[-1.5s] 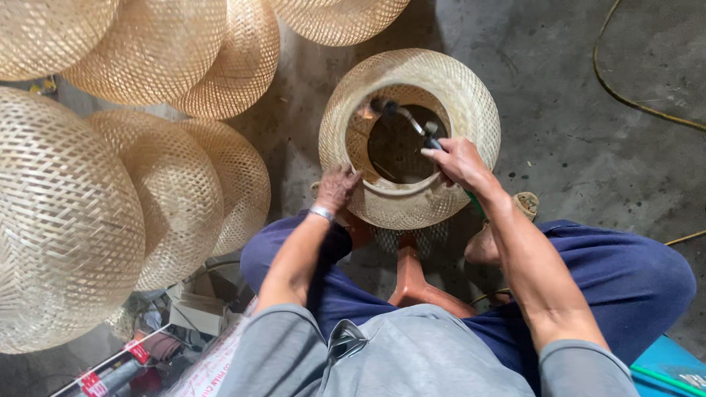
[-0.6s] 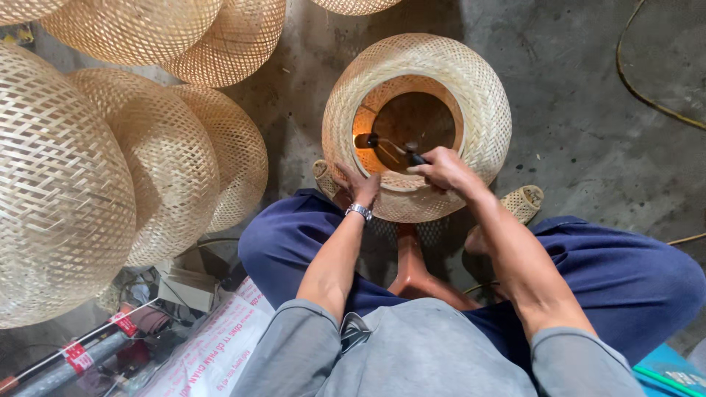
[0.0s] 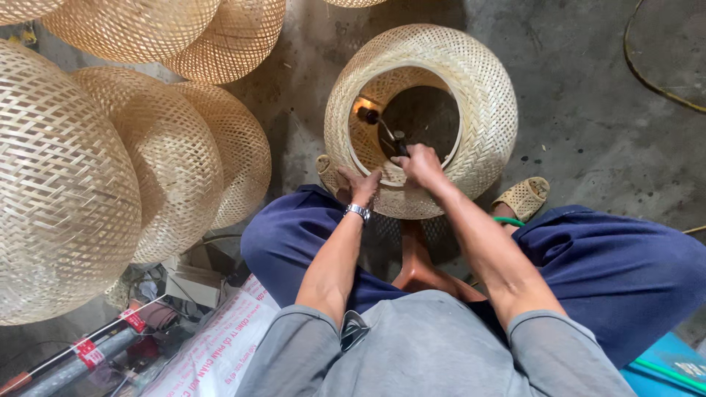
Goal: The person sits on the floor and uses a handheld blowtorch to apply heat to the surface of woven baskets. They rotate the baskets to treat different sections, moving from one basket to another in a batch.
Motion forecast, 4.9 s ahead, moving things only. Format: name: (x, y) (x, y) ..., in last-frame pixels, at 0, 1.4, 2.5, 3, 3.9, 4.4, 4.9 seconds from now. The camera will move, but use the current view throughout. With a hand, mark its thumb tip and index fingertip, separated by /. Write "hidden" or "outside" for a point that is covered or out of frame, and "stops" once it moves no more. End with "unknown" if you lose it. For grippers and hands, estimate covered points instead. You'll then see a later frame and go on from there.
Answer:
woven bamboo basket: (420, 121) (471, 91) (441, 87) (413, 110) (430, 111) (451, 77) (448, 90)
handheld gas blowtorch: (390, 135) (392, 166) (410, 145) (385, 116) (543, 141) (579, 146) (436, 168)
left hand: (379, 172)/(338, 169) (391, 166)/(350, 150) (388, 159)/(341, 161) (385, 159)/(340, 163) (402, 146)/(354, 152) (371, 108)/(342, 94) (320, 174)/(322, 152)
right hand: (397, 157)/(407, 164) (409, 178)/(428, 178) (430, 161)/(441, 154) (418, 152)/(429, 145) (565, 189)/(588, 179) (595, 191)/(621, 191) (472, 202)/(478, 193)

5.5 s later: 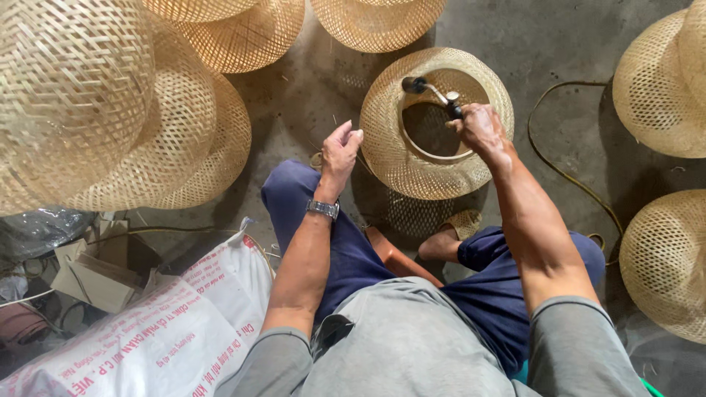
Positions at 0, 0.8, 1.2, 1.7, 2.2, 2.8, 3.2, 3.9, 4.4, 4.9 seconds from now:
woven bamboo basket: (437, 122) (437, 122) (437, 122) (427, 135) (429, 131) (460, 135) (436, 105) (420, 1) outside outside
handheld gas blowtorch: (437, 95) (528, 116) (589, 117) (599, 108) (571, 132) (625, 154) (625, 176) (600, 214) (596, 225) (633, 223)
left hand: (360, 132)/(352, 121) (378, 154)/(371, 134) (421, 158)/(417, 148) (463, 142)/(451, 143) (452, 140)/(448, 142) (431, 112)/(436, 118) (408, 91)/(414, 104) outside outside (326, 6)/outside
right hand: (452, 120)/(457, 119) (529, 144)/(536, 156) (576, 148)/(578, 164) (586, 140)/(586, 151) (574, 165)/(574, 178) (640, 211)/(640, 191) (636, 239)/(645, 214) (607, 291)/(625, 257) (594, 294)/(600, 264) (627, 280)/(610, 272)

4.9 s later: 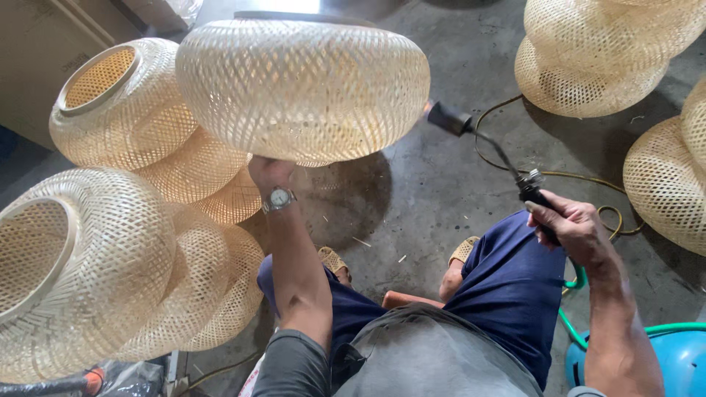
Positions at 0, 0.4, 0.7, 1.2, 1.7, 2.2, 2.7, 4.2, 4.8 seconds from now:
woven bamboo basket: (302, 88) (305, 90) (315, 109) (378, 171) (357, 206) (351, 176) (366, 159) (318, 97) (305, 106)
handheld gas blowtorch: (509, 165) (525, 170) (549, 161) (565, 152) (537, 138) (538, 129) (520, 114) (507, 89) (488, 12)
left hand: (260, 139)/(268, 128) (265, 146)/(276, 132) (264, 139)/(280, 130) (282, 145)/(299, 150) (336, 172)/(328, 180) (302, 150)/(306, 164) (311, 146)/(322, 159) (288, 141)/(281, 125) (234, 157)/(249, 148)
right hand: (532, 208)/(524, 209) (563, 200)/(551, 206) (590, 187)/(576, 192) (598, 168)/(592, 180) (587, 150)/(576, 152) (594, 150)/(579, 149) (574, 140)/(558, 123) (579, 128)/(559, 112) (556, 55)/(546, 48)

